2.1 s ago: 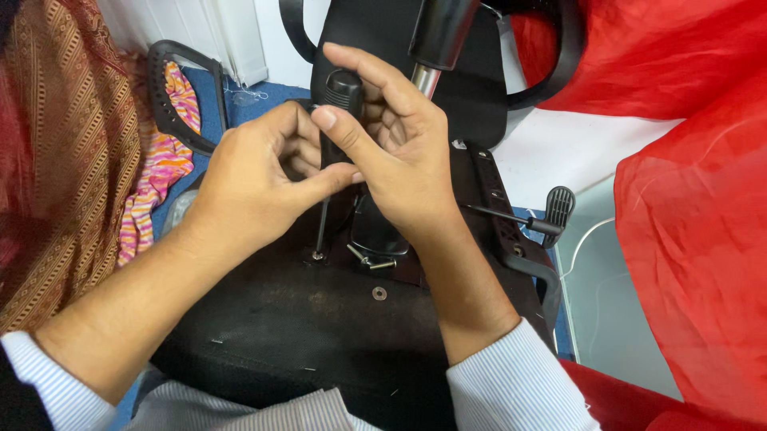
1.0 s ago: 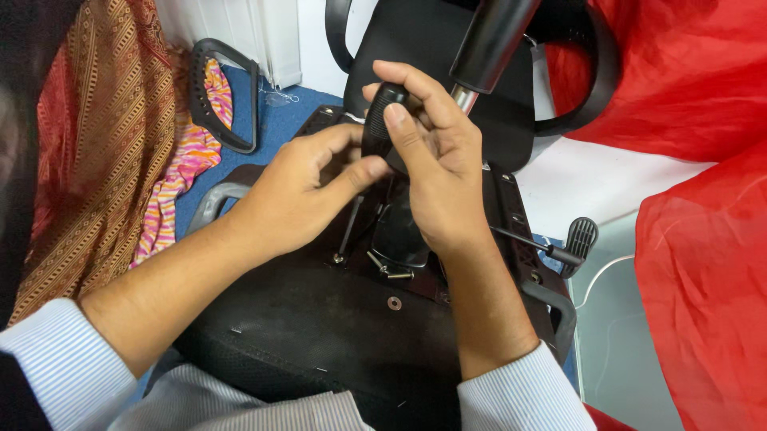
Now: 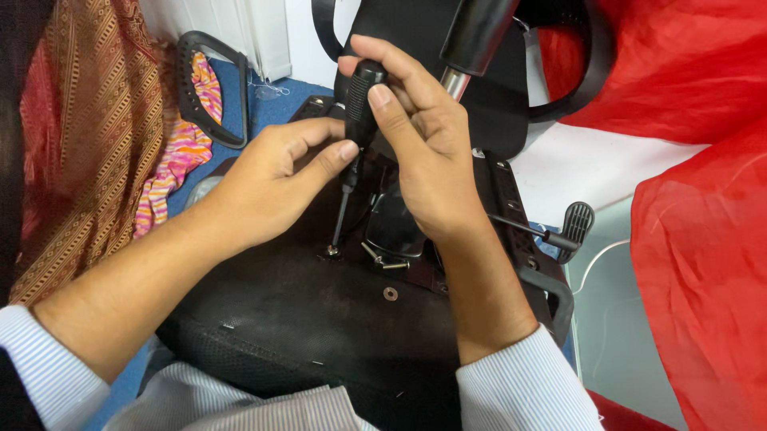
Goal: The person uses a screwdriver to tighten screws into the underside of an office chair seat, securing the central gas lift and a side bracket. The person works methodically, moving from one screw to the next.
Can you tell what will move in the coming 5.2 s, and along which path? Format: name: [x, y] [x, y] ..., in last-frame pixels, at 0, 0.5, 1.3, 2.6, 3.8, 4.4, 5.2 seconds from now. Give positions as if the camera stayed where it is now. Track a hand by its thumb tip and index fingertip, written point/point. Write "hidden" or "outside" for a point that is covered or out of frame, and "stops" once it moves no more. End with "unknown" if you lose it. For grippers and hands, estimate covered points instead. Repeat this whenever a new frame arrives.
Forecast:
left hand: [357, 154]/[370, 148] [365, 171]/[341, 152] [376, 180]/[332, 153] [367, 176]/[348, 167] [379, 174]/[334, 157] [363, 171]/[356, 157] [360, 161]/[356, 145]
right hand: [377, 95]/[362, 48] [372, 92]/[357, 55] [358, 104]/[355, 43] [355, 96]/[360, 39] [369, 107]/[364, 64] [357, 107]/[367, 44] [378, 98]/[374, 52]

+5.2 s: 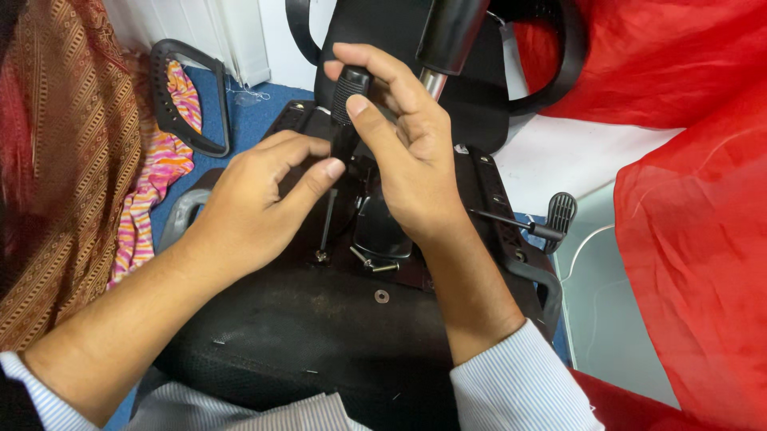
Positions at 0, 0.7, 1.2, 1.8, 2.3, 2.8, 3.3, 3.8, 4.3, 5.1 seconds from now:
black-handled screwdriver: [340, 151] [349, 157] [345, 159] [345, 162] [344, 167] [341, 158] [345, 165] [347, 155] [339, 158] [353, 158]
left hand: [340, 166]/[335, 150] [362, 183]/[361, 161] [350, 189]/[337, 158] [321, 67]/[355, 54] [367, 101]/[356, 78] [369, 101]/[351, 75] [415, 91]/[401, 93] [362, 66]/[406, 76] [401, 103]/[362, 106] [367, 60]/[401, 92]
right hand: [353, 103]/[345, 56] [347, 111]/[351, 65] [329, 140]/[361, 49] [337, 126]/[395, 29] [326, 153]/[373, 44] [321, 171]/[372, 44] [306, 192]/[331, 85] [329, 176]/[383, 34] [325, 178]/[371, 44] [335, 173]/[368, 43]

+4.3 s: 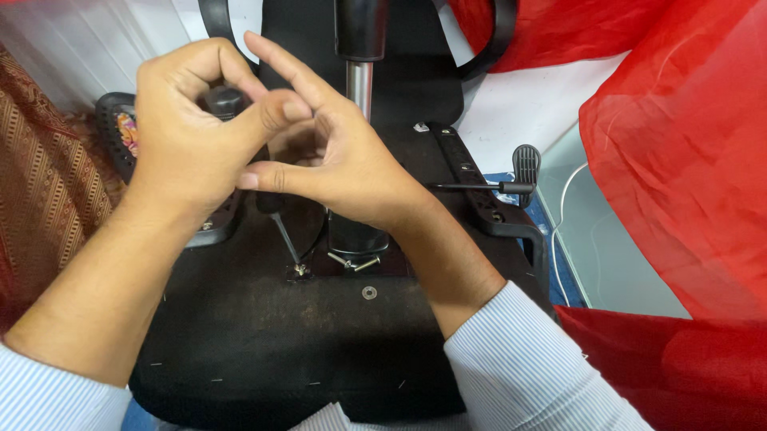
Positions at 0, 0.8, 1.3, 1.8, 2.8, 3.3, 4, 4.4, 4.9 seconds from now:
black-handled screwdriver: [258, 168] [268, 164] [271, 163] [268, 161] [256, 163] [260, 155] [248, 153] [251, 152] [256, 159]
left hand: [299, 96]/[267, 109] [237, 62]/[294, 85] [311, 98]/[261, 100] [282, 84]/[283, 97] [301, 94]/[232, 106] [284, 95]/[268, 99] [209, 16]/[263, 47] [277, 86]/[249, 70] [286, 57]/[264, 87]
right hand: [248, 191]/[259, 44] [254, 183]/[253, 45] [247, 183]/[253, 50] [246, 187]/[251, 45] [236, 181]/[238, 40] [234, 178]/[245, 22] [250, 174]/[238, 62] [239, 175]/[247, 34] [249, 168]/[251, 69]

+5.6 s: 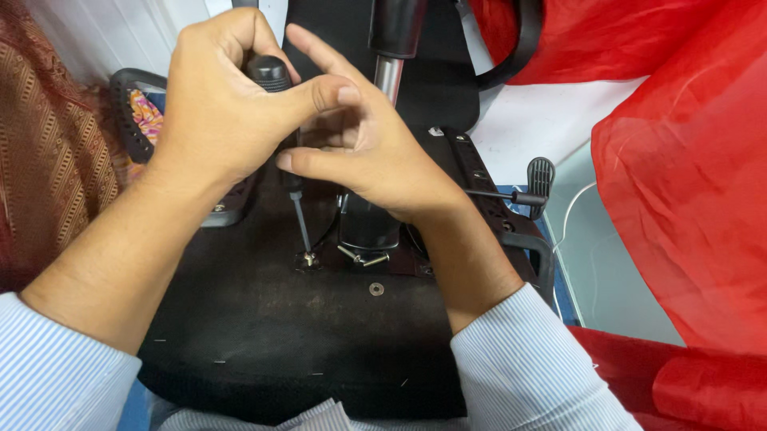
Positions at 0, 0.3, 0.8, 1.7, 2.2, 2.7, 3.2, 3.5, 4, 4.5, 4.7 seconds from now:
black-handled screwdriver: [288, 146] [297, 149] [310, 148] [297, 147] [290, 145] [297, 144] [287, 147] [288, 146] [279, 149] [296, 165] [292, 163]
left hand: [340, 87]/[272, 85] [352, 66]/[331, 84] [341, 90]/[340, 73] [274, 56]/[319, 63] [341, 92]/[252, 80] [290, 61]/[308, 48] [336, 86]/[256, 65] [264, 46]/[302, 41] [302, 61]/[255, 66] [300, 90]/[293, 82] [312, 93]/[268, 77]
right hand: [278, 165]/[290, 27] [284, 165]/[290, 73] [288, 167]/[312, 30] [278, 181]/[282, 38] [274, 160]/[284, 34] [294, 163]/[318, 12] [273, 162]/[294, 25] [282, 155]/[303, 6] [270, 160]/[278, 21] [274, 176]/[268, 59] [277, 169]/[277, 51]

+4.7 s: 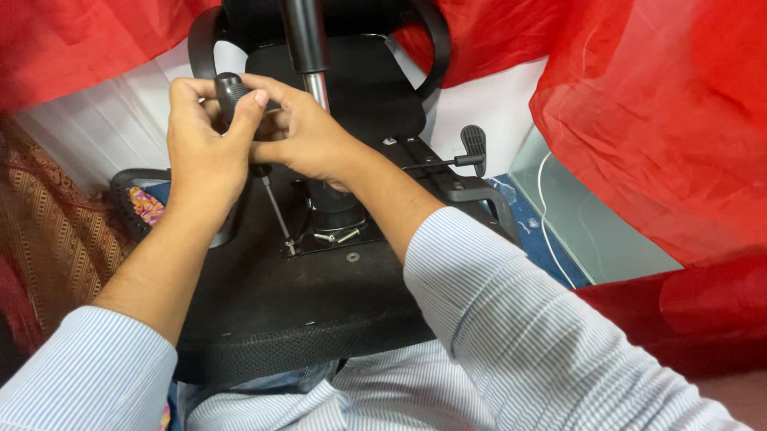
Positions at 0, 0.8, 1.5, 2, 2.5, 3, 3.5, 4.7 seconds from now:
black-handled screwdriver: [254, 153] [248, 149] [250, 155] [236, 151] [236, 156] [225, 136] [235, 141] [233, 134]
left hand: [256, 97]/[226, 94] [247, 95]/[219, 87] [242, 102]/[244, 101] [199, 90]/[232, 87] [241, 108]/[222, 102] [193, 68]/[217, 63] [263, 98]/[221, 91] [218, 76]/[240, 76]
right hand: [243, 157]/[232, 79] [236, 161]/[232, 100] [233, 166]/[232, 110] [238, 163]/[245, 79] [232, 168]/[226, 128] [228, 152]/[220, 137] [224, 153]/[224, 129] [231, 152]/[224, 137]

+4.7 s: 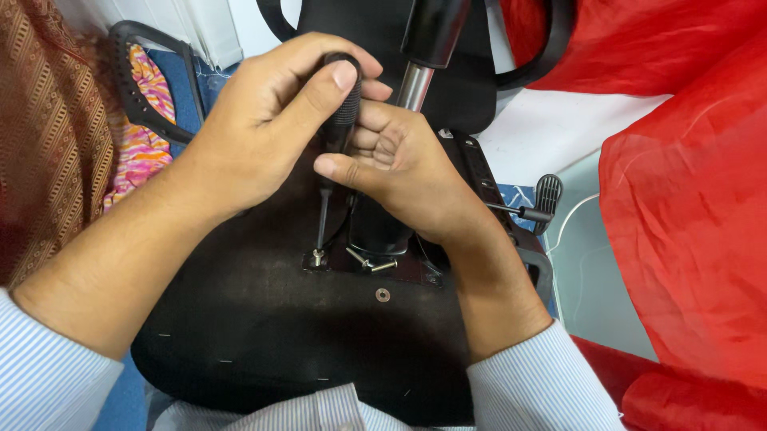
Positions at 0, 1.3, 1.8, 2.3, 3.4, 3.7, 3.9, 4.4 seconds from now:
black-handled screwdriver: [332, 148] [327, 142] [331, 149] [332, 147] [348, 149] [353, 150] [358, 151] [353, 145]
left hand: [350, 73]/[373, 70] [332, 66]/[371, 63] [375, 102]/[343, 75] [364, 92]/[340, 63] [329, 275]/[318, 243] [332, 277]/[316, 252] [334, 277]/[314, 252] [320, 268]/[327, 253]
right hand: [318, 166]/[308, 131] [324, 158]/[312, 105] [321, 153]/[319, 102] [320, 163]/[321, 105] [352, 104]/[367, 33] [359, 113]/[379, 52] [373, 95]/[382, 40] [378, 99]/[386, 34]

